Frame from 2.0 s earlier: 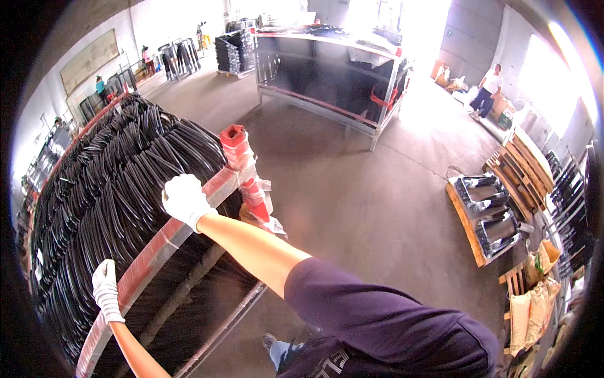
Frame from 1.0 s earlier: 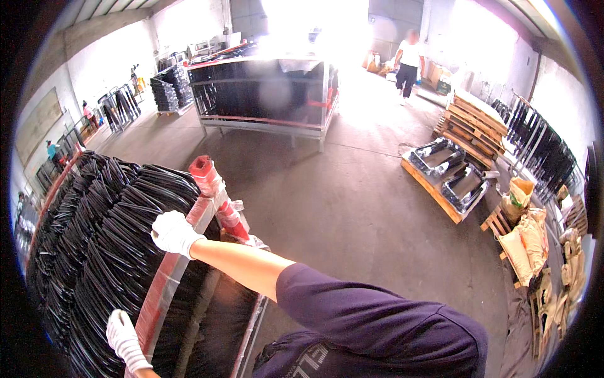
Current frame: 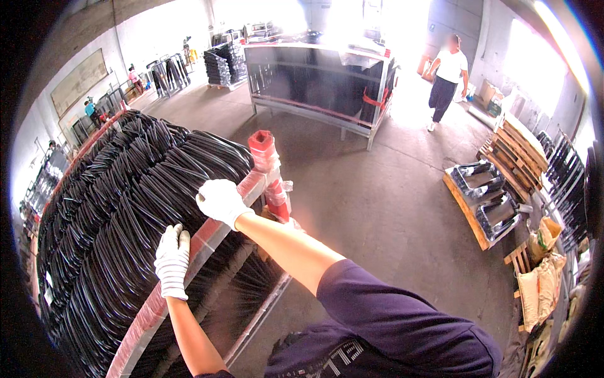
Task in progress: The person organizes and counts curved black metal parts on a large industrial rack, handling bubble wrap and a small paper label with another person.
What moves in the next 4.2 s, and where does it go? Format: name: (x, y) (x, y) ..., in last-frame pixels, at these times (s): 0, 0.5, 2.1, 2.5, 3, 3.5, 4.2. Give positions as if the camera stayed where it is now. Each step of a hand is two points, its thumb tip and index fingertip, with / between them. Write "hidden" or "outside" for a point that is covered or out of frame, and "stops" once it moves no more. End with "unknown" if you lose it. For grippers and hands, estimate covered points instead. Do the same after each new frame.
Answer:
left hand: (184, 234)/(178, 227) (186, 234)/(181, 227) (336, 74)/(335, 74) (332, 66)/(331, 67) (333, 47)/(331, 42) (344, 42)/(344, 38) (370, 44)/(369, 45)
right hand: (197, 196)/(206, 197) (207, 195)/(210, 191) (384, 85)/(381, 82) (373, 62)/(372, 58) (365, 53)/(367, 47) stops

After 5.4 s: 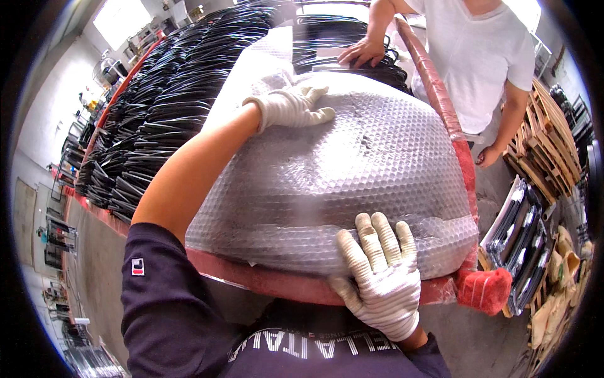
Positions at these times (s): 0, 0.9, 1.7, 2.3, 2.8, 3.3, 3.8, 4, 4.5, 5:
bubble wrap sheet: (330, 170) (303, 176) (255, 143) stops
left hand: (330, 114)/(323, 87) (315, 107)/(310, 83) (156, 333)/(133, 327) outside (147, 345)/(140, 345) (137, 219)/(125, 190) (139, 219)/(127, 189) (138, 219)/(127, 192) (137, 225)/(127, 195) (126, 223)/(121, 196)
right hand: (338, 279)/(347, 233) (342, 267)/(360, 223) (127, 291)/(102, 269) unknown

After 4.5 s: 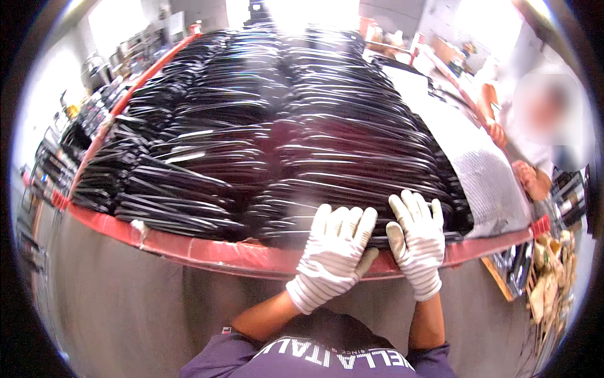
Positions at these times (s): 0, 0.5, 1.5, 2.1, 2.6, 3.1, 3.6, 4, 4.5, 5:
small white handwritten paper label: (187, 157) (187, 157) (187, 157) (193, 139) (209, 125) (211, 124) (216, 127) (219, 120) (195, 119) (193, 120)
left hand: (372, 254)/(373, 210) (371, 253)/(370, 211) (157, 151)/(169, 137) (189, 131)/(208, 121) (201, 118)/(215, 105) (205, 118)/(220, 102) (210, 129)/(225, 113) (206, 138)/(217, 130) (184, 147)/(204, 135) (187, 156)/(209, 137)
right hand: (391, 222)/(400, 196) (393, 214)/(397, 194) (180, 185)/(184, 159) (181, 190)/(185, 159) (192, 147)/(195, 124) (195, 148)/(201, 144) (203, 148)/(210, 144) (169, 138)/(171, 115) unknown

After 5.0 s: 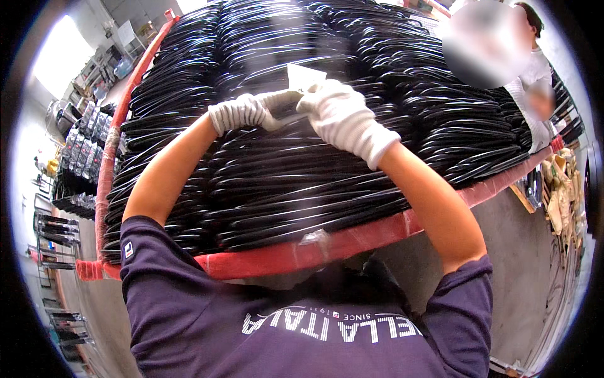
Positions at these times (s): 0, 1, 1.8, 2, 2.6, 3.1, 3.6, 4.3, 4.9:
small white handwritten paper label: (306, 79) (307, 78) (293, 93) (288, 89) (294, 111) (306, 111) (279, 118) stops
left hand: (285, 130)/(306, 101) (285, 119)/(296, 96) (271, 116)/(261, 107) (267, 122)/(260, 113) (273, 136)/(282, 118) (306, 141)/(332, 129) (482, 242)/(494, 230) (544, 174)/(552, 164) (558, 160)/(562, 150)
right hand: (311, 113)/(304, 107) (303, 104)/(298, 95) (307, 104)/(310, 99) (306, 106)/(307, 106) (332, 131)/(322, 128) (382, 152)/(368, 140) (509, 198)/(507, 183) (545, 215)/(548, 202) (555, 175)/(557, 165)

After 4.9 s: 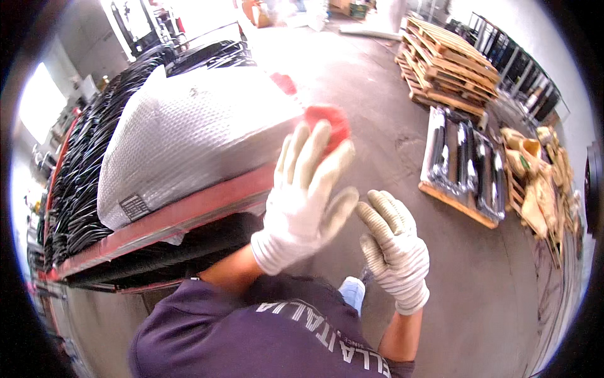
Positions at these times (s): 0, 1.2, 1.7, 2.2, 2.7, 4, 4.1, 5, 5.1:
left hand: (344, 196)/(349, 153) (313, 57)/(297, 40) (235, 57)/(230, 71) (241, 61)/(240, 70) (246, 56)/(246, 61) (200, 118)/(206, 150) (199, 120)/(206, 150) (201, 103)/(208, 125) (202, 91)/(204, 124)
right hand: (366, 237)/(364, 206) (397, 72)/(383, 56) (362, 50)/(351, 44) (330, 45)/(318, 44) (273, 28)/(263, 22) (246, 39)/(245, 38) stops

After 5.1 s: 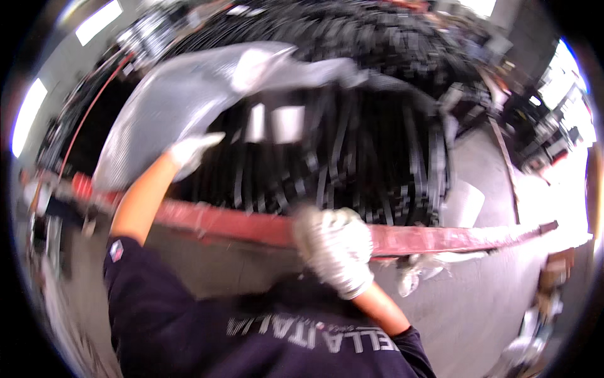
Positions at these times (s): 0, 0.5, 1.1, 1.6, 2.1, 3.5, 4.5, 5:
left hand: (220, 137)/(213, 145) (217, 144)/(202, 147) (195, 165)/(225, 151) (223, 160)/(212, 150) (204, 128)/(207, 136) (263, 193)/(260, 181) (271, 191)/(265, 182) (272, 191)/(266, 182)
right hand: (299, 227)/(312, 227) (283, 223)/(300, 220) (296, 225)/(311, 229) (298, 218)/(311, 221) (297, 218)/(311, 220) (289, 223)/(307, 221) (298, 218)/(310, 219) (297, 218)/(311, 220)

